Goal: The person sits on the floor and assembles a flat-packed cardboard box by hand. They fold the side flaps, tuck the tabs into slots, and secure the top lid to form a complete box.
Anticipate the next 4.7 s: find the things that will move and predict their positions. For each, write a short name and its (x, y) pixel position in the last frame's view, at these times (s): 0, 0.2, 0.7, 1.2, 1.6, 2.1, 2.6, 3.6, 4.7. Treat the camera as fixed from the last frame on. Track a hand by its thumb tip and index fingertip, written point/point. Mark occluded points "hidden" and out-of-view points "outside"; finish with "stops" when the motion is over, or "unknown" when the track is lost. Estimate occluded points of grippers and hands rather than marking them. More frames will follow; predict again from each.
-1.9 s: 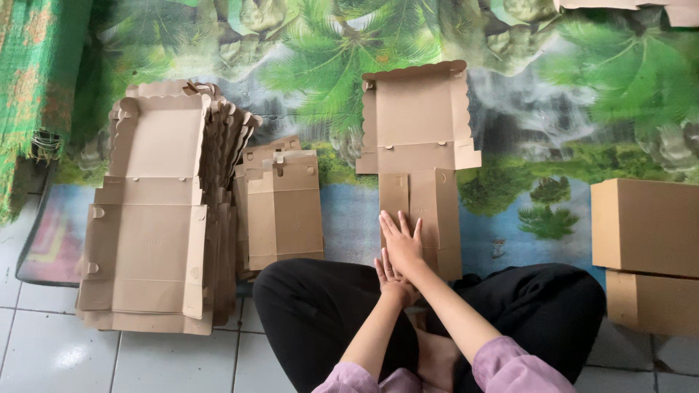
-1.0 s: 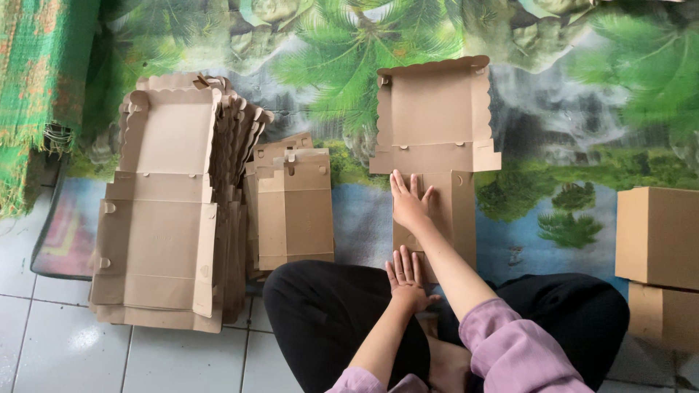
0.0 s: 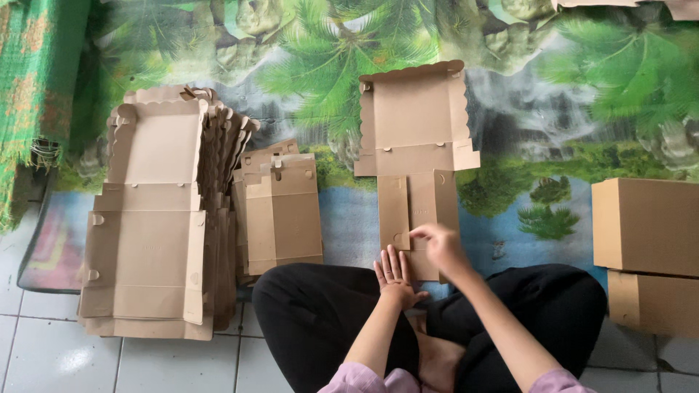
right hand: (433, 241)/(410, 236) (468, 218)/(462, 197) (454, 199)/(443, 163) (446, 187)/(441, 156) (447, 173)/(444, 149) (456, 190)/(446, 162) (443, 178)/(446, 149) (395, 201)/(380, 176) (389, 176)/(377, 152)

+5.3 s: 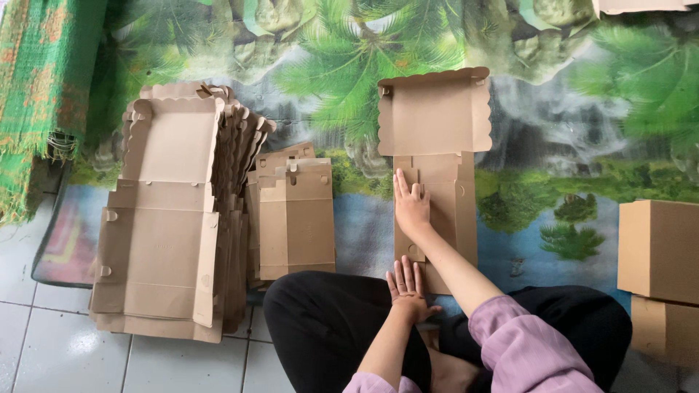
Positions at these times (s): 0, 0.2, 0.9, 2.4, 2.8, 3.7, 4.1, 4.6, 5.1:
left hand: (443, 309)/(415, 266) (442, 309)/(415, 263) (441, 309)/(415, 263) (445, 309)/(416, 267) (446, 311)/(416, 267) (445, 310)/(416, 266) (446, 311)/(416, 265) (440, 295)/(414, 261) (409, 257)/(398, 254)
right hand: (403, 198)/(395, 177) (404, 198)/(396, 175) (401, 188)/(393, 164) (476, 221)/(468, 187) (461, 189)/(462, 163) (462, 228)/(463, 204) (454, 247)/(452, 244) (437, 271)/(431, 242) (418, 280)/(405, 256)

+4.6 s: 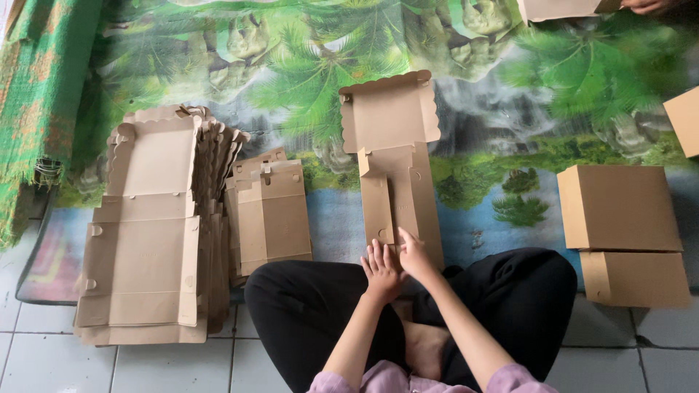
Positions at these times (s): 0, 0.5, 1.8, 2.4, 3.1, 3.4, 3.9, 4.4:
brown cardboard box with scalloped lid: (395, 172) (395, 175) (405, 176) (397, 196) stops
left hand: (412, 274)/(386, 246) (378, 239)/(369, 239) (382, 249)/(383, 251) (407, 271)/(401, 274) (407, 269)/(399, 272) (407, 269)/(400, 274) (411, 275)/(404, 279) (405, 269)/(398, 275)
right hand: (406, 251)/(399, 226) (388, 259)/(374, 238) (431, 256)/(432, 262) (405, 277)/(409, 272) (405, 270)/(405, 267) (410, 268)/(407, 261) stops

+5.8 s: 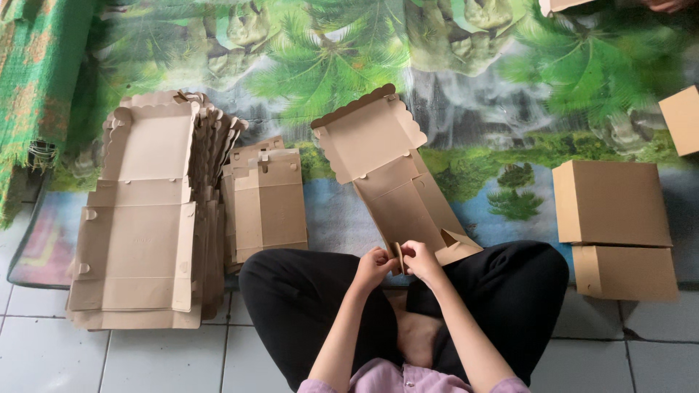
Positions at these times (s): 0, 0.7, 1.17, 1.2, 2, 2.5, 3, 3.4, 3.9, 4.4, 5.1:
brown cardboard box with scalloped lid: (392, 183) (393, 185) (390, 180) (390, 178) (377, 182) (377, 181) (377, 176) (374, 180) (374, 182) (372, 181) (377, 185)
left hand: (398, 261)/(392, 263) (400, 261)/(393, 264) (396, 252)/(390, 256) (394, 249)/(389, 252) (365, 251)/(359, 251) (374, 256)/(365, 252) (355, 246)/(355, 243) (425, 285)/(411, 268) (420, 264)/(416, 267) (405, 253)/(404, 252) (414, 260)/(410, 254)
right hand: (401, 258)/(396, 249) (400, 262)/(395, 248) (400, 254)/(397, 243) (398, 253)/(396, 241) (374, 254)/(374, 248) (376, 254)/(375, 246) (409, 239)/(424, 232) (423, 240)/(425, 247) (441, 231)/(442, 235) (443, 230)/(444, 230) (416, 251)/(424, 240)

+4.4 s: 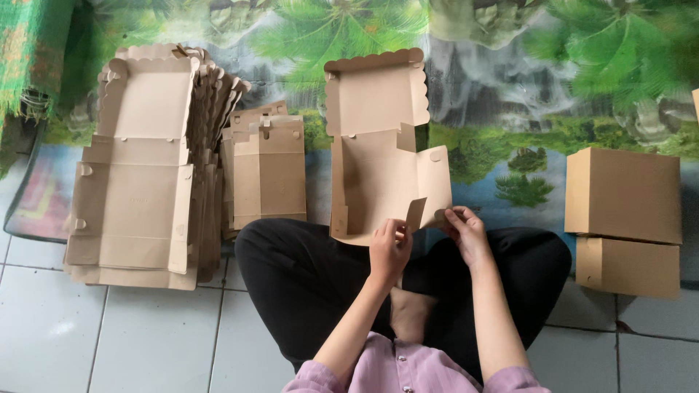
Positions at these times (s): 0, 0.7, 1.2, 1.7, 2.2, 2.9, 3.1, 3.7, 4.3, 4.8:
left hand: (406, 230)/(406, 230) (415, 239)/(412, 232) (416, 235)/(414, 233) (421, 238)/(420, 236) (418, 237)/(418, 235) (414, 230)/(409, 228) (415, 231)/(408, 230) (408, 235)/(409, 230) (407, 232)/(407, 232) (349, 200)/(345, 188)
right hand: (447, 210)/(449, 210) (418, 229)/(426, 219) (416, 231)/(424, 220) (419, 231)/(426, 222) (418, 230)/(422, 218) (418, 227)/(424, 222) (418, 231)/(423, 226) (407, 229)/(419, 229) (411, 231)/(422, 242) (428, 229)/(431, 241)

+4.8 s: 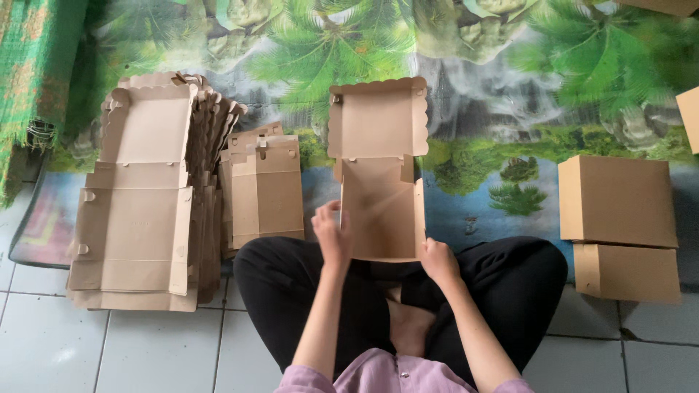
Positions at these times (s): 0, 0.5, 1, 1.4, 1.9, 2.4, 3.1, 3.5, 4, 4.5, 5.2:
brown cardboard box with scalloped lid: (378, 177) (379, 179) (382, 179) (393, 182) (395, 182) (396, 184) (394, 195) stops
left hand: (344, 216)/(339, 206) (351, 211)/(343, 207) (354, 218)/(353, 200) (360, 225)/(360, 204) (362, 227)/(363, 204) (362, 206)/(357, 210) stops
right hand: (424, 242)/(428, 253) (428, 239)/(444, 259) (425, 237)/(435, 258) (384, 192)/(390, 198) (347, 171)/(361, 164) (369, 175)/(371, 171) (360, 206)/(359, 202) (359, 200)/(361, 200) stops

